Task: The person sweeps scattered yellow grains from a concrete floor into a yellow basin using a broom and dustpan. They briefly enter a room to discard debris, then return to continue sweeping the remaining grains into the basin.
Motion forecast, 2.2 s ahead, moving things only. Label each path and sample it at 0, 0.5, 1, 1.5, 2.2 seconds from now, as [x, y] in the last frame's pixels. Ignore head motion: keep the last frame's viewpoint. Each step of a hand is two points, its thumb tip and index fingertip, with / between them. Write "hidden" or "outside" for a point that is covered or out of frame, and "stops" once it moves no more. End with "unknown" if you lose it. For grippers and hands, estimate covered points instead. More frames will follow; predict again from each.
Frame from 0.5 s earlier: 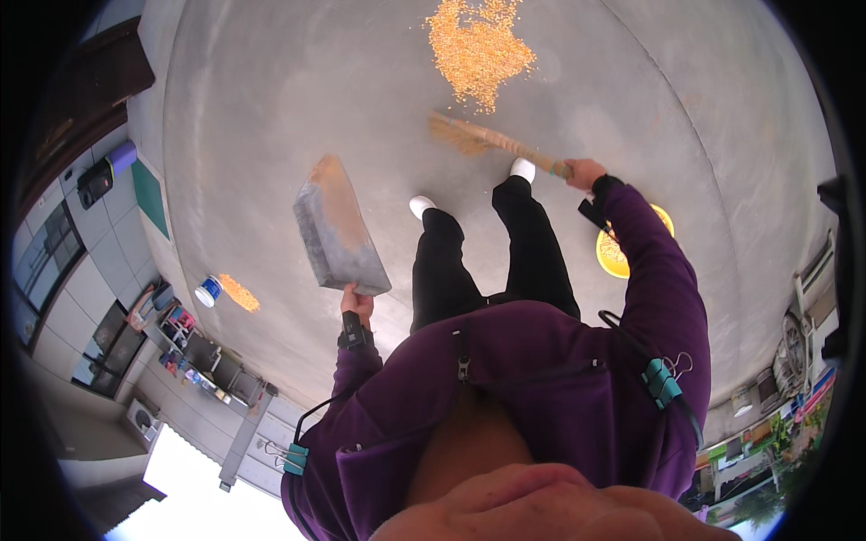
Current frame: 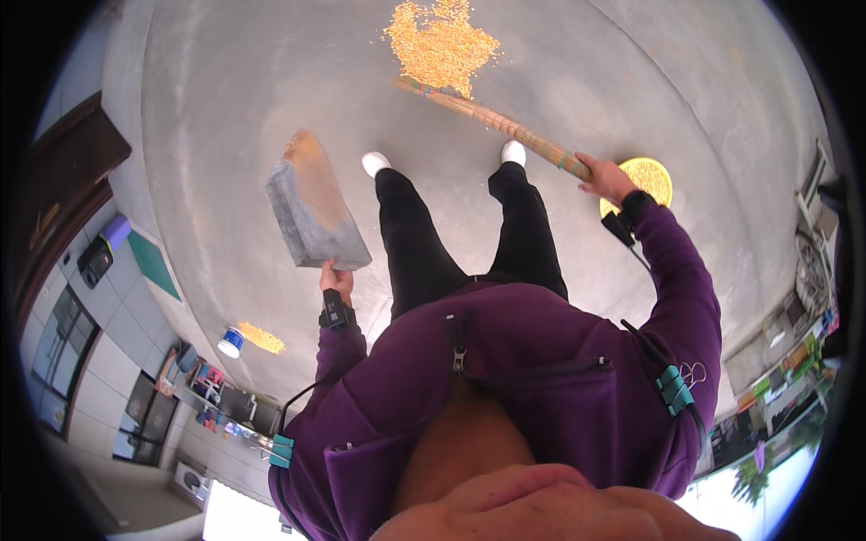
straw hand broom: [498, 123] [497, 272] [429, 156] [393, 122] [473, 8]
gray metal dustpan: [314, 207] [270, 137] [267, 128] [267, 131] [288, 171]
pile of yellow corn grains: [441, 47] [425, 50] [425, 50] [411, 39] [437, 43]
left hand: [333, 260]/[333, 256] [259, 187]/[261, 185] [248, 176]/[250, 175] [259, 178]/[261, 176] [294, 218]/[296, 213]
right hand: [587, 191]/[582, 158] [460, 312]/[468, 308] [378, 174]/[392, 177] [364, 160]/[371, 158] [515, 62]/[517, 45]

